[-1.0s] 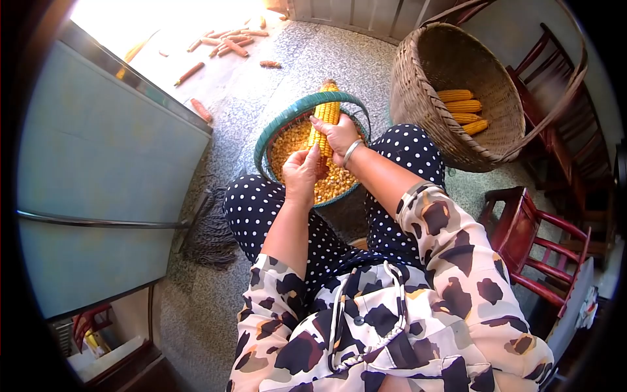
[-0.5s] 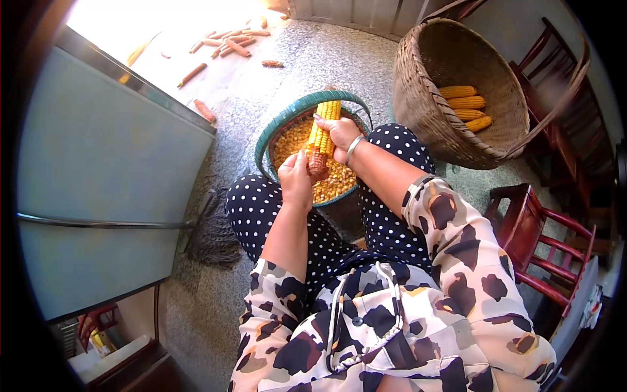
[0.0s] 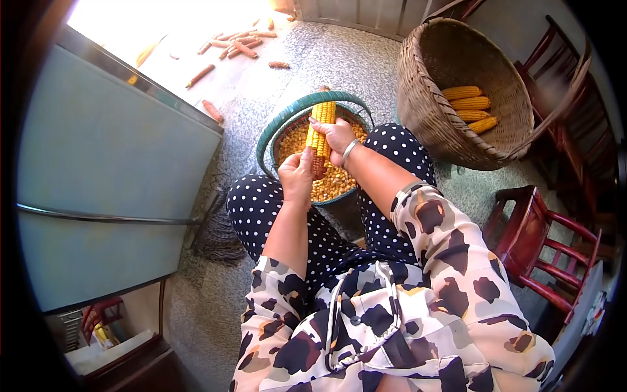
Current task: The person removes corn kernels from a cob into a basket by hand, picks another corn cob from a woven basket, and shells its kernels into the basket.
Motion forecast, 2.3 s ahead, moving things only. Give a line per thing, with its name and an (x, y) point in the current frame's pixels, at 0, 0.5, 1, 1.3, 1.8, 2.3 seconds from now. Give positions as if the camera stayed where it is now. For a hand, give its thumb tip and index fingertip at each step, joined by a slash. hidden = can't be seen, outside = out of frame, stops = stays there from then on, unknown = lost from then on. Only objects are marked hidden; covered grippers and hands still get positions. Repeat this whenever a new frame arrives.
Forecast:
right hand: (311, 121)/(314, 118) (313, 117)/(329, 116) (308, 121)/(324, 116) (313, 117)/(324, 116) (309, 122)/(326, 116) (311, 119)/(317, 117)

